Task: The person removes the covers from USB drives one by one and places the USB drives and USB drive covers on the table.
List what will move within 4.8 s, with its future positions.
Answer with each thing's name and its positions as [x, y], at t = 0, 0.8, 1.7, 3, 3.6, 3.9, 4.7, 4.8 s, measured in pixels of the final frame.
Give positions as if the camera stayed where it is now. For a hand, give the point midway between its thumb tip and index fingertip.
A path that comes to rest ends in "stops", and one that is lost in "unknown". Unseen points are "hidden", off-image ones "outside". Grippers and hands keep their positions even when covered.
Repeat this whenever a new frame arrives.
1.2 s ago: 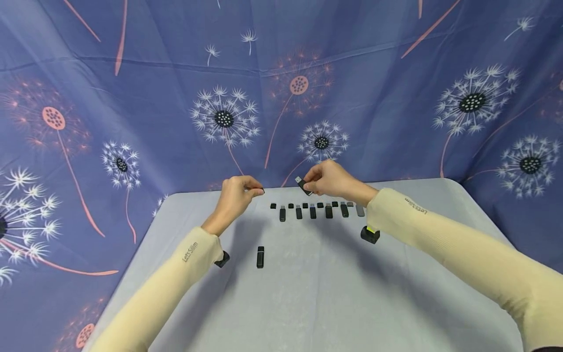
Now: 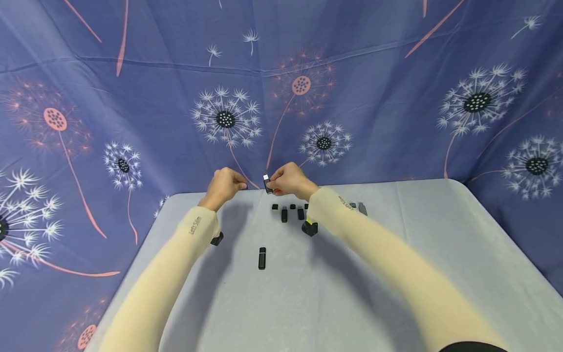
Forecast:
black USB drive: [267, 185] [266, 213] stops
small black USB cap: [245, 186] [253, 207] [260, 209] stops
left hand: [251, 185] [260, 205] [267, 207] [262, 218] [272, 238] [269, 240] [251, 238] [253, 237]
right hand: [272, 185] [271, 213] [272, 214] [287, 263] [309, 269] [313, 266] [292, 248] [289, 248]

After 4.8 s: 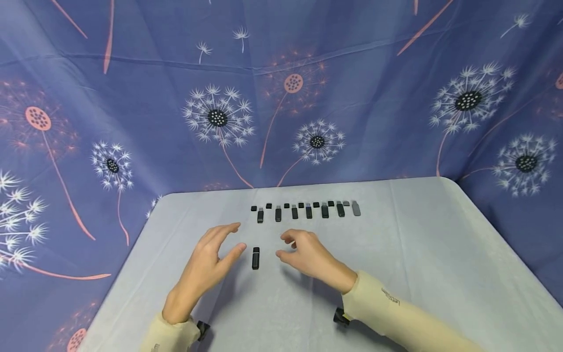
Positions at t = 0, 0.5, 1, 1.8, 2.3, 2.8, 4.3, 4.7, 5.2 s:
black USB drive: [256, 261] [256, 261] [254, 263] [260, 262] [284, 256] [290, 253] [298, 250] [299, 253] [301, 256]
small black USB cap: [256, 249] [256, 249] [253, 251] [254, 258] [275, 253] [280, 248] [282, 251] [283, 255] [286, 258]
left hand: [246, 237] [257, 243] [244, 250] [249, 257] [248, 257] [252, 244] [292, 250] [296, 258] [298, 261]
right hand: [283, 248] [269, 258] [257, 264] [263, 271] [283, 264] [289, 260] [294, 257] [293, 260] [296, 266]

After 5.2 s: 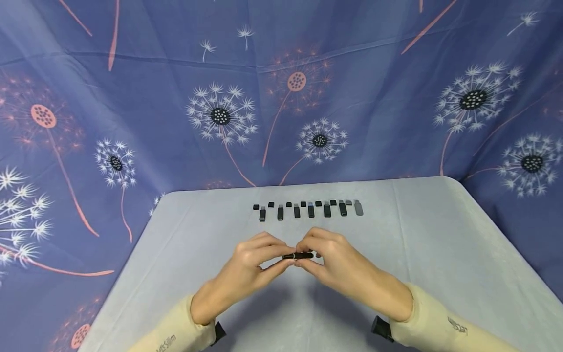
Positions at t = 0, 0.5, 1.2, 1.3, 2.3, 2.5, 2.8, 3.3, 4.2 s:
black USB drive: [304, 255] [312, 260] [315, 268] [315, 268] [317, 270] [319, 263] [328, 254] [320, 244] [301, 208]
small black USB cap: [288, 256] [295, 261] [297, 267] [297, 266] [298, 269] [290, 260] [275, 251] [270, 243] [242, 210]
left hand: [300, 260] [307, 264] [311, 273] [310, 273] [309, 274] [300, 264] [286, 254] [279, 242] [248, 212]
right hand: [298, 264] [307, 269] [306, 276] [305, 276] [308, 275] [314, 267] [323, 261] [318, 250] [302, 210]

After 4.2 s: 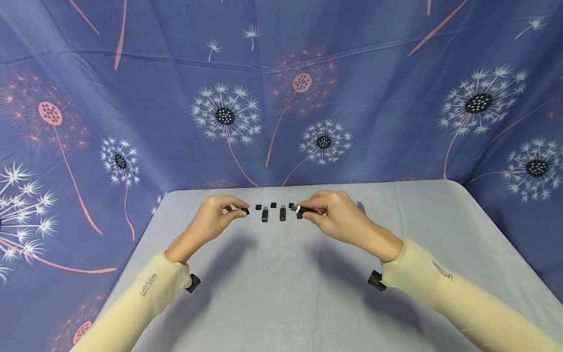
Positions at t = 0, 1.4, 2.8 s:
black USB drive: [305, 209] [262, 192] [248, 218]
small black USB cap: [245, 210] [234, 196] [245, 209]
left hand: [252, 212] [239, 195] [250, 207]
right hand: [306, 211] [265, 195] [254, 210]

